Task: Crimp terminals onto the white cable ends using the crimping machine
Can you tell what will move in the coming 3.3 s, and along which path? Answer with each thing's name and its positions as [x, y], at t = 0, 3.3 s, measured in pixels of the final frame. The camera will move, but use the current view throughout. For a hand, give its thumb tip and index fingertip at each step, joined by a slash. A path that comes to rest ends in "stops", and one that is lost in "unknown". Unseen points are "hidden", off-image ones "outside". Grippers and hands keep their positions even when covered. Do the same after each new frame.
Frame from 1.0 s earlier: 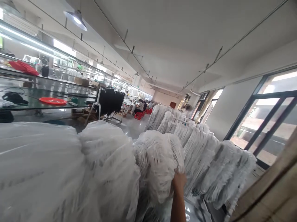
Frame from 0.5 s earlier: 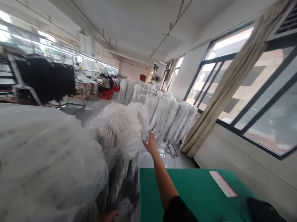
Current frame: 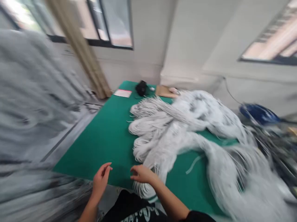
left hand: [111, 167]/[112, 164] [151, 145]/[147, 136]
right hand: [133, 165]/[132, 161] [191, 177]/[186, 186]

